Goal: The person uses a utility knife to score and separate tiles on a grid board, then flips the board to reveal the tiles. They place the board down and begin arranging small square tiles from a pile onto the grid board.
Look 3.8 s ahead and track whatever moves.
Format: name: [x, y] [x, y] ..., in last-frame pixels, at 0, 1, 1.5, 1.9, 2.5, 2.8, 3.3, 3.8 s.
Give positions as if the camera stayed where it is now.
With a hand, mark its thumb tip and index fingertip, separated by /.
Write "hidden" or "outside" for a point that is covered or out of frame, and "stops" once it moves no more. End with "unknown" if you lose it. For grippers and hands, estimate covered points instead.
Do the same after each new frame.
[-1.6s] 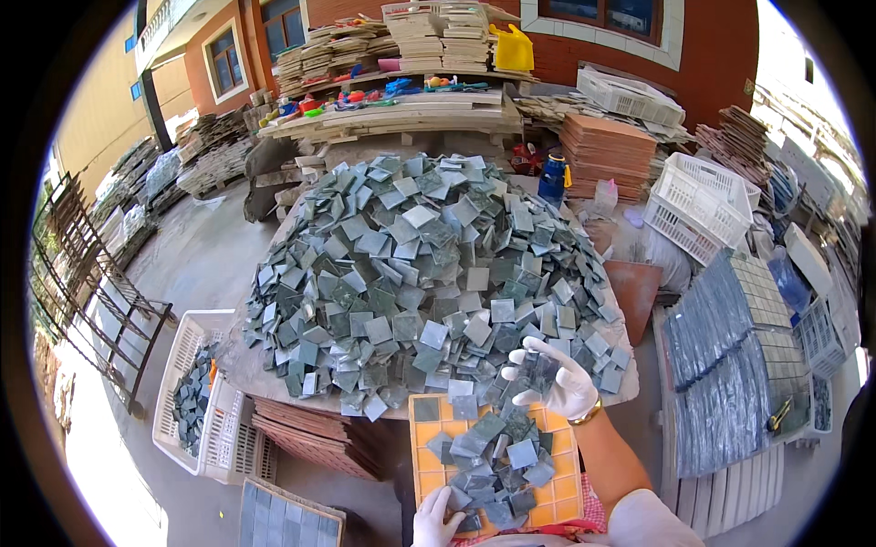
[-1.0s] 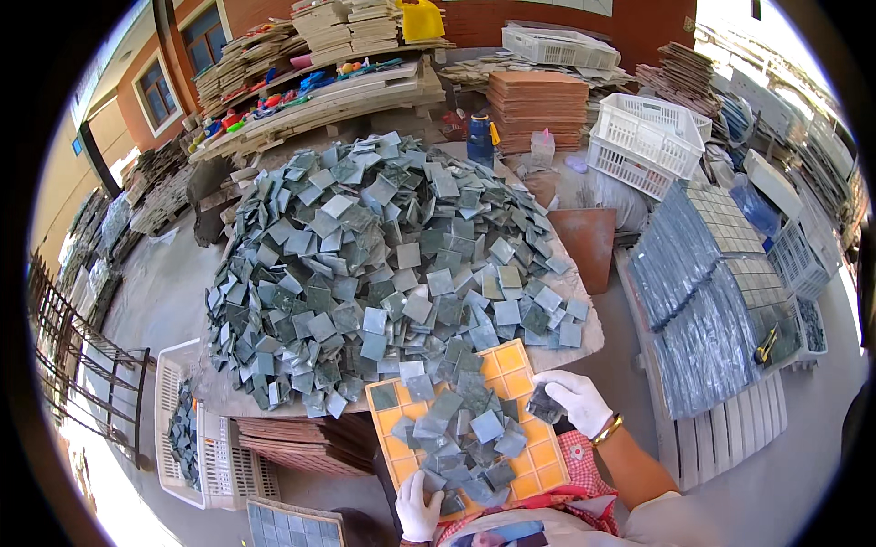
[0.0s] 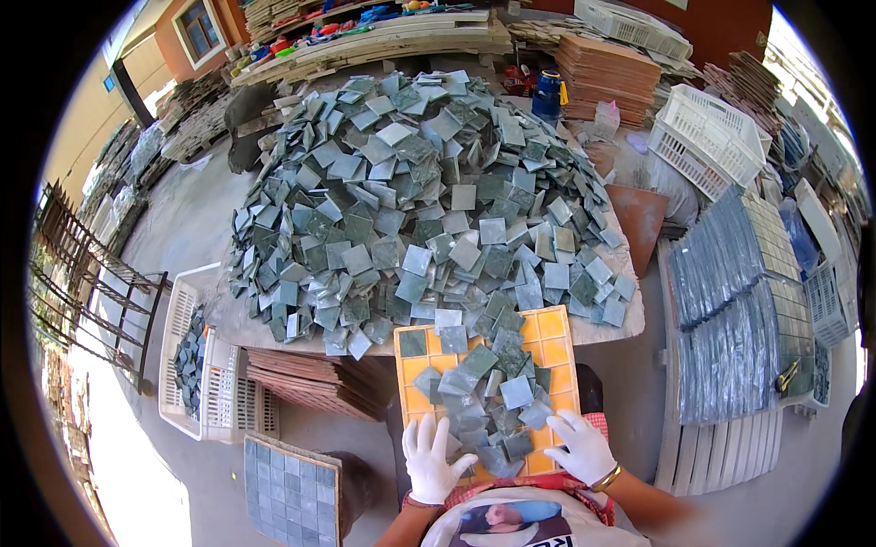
left hand: [474, 454]/[445, 423] [469, 418]/[452, 386] [480, 450]/[443, 416] [475, 440]/[445, 411] stops
right hand: [545, 456]/[547, 427] [483, 352]/[477, 339] [459, 318]/[453, 294] [436, 304]/[423, 272] [434, 291]/[427, 260] [470, 295]/[470, 283] [480, 282]/[478, 269] [470, 275]/[477, 271]

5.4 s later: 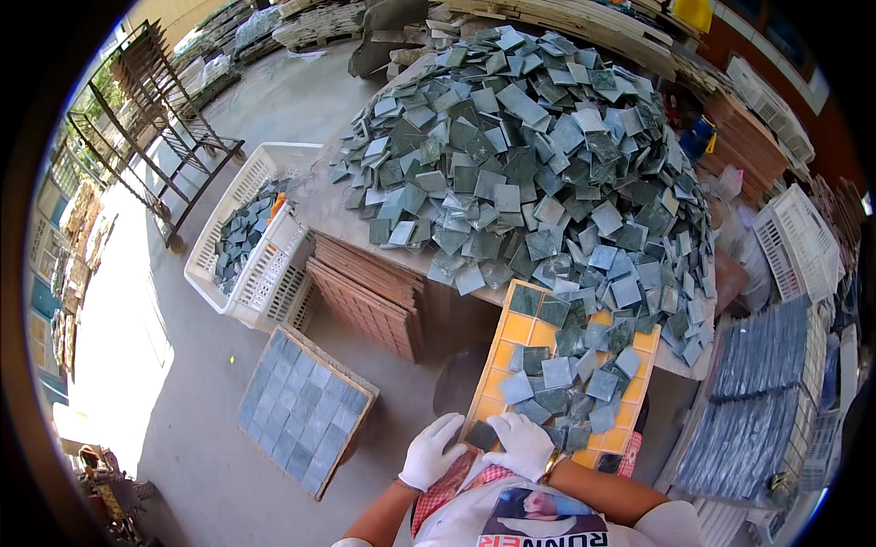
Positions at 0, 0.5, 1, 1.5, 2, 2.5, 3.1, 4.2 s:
left hand: [465, 447]/[463, 418] [479, 446]/[485, 421] [487, 465]/[490, 439] [499, 454]/[507, 430] [492, 459]/[500, 431] [491, 451]/[495, 441] [360, 337]/[355, 312] [484, 408]/[474, 374]
right hand: [488, 453]/[494, 424] [515, 458]/[522, 429] [502, 461]/[512, 440] [551, 462]/[562, 435] [578, 438]/[594, 408] [547, 467]/[551, 447] [564, 467]/[571, 442] [620, 386]/[630, 369]

